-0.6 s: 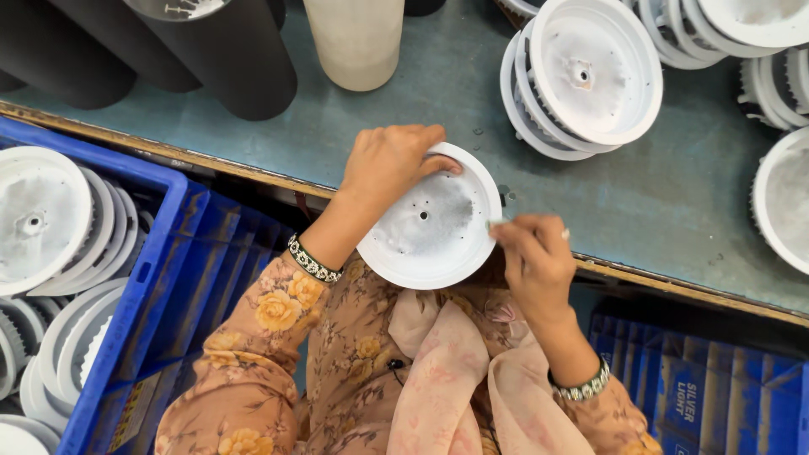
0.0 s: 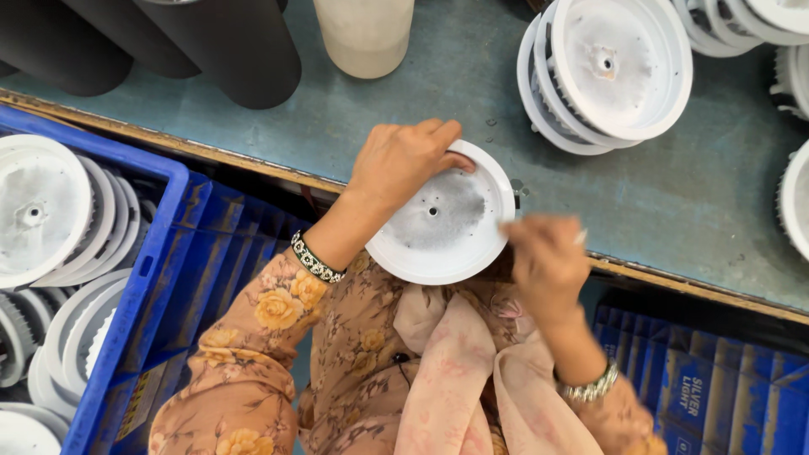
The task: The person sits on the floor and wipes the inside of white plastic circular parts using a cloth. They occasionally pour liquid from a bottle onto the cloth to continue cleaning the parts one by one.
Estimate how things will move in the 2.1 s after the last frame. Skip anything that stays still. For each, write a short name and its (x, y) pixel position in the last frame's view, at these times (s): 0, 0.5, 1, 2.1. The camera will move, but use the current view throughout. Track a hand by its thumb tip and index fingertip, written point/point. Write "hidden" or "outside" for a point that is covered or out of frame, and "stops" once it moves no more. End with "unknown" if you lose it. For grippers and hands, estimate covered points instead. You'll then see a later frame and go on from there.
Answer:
small pale cleaning cloth: (504, 229) (512, 205) (521, 237) (516, 266)
right hand: (514, 225)/(509, 222) (522, 211)/(517, 204) (521, 196)/(519, 192) (523, 231)/(513, 224)

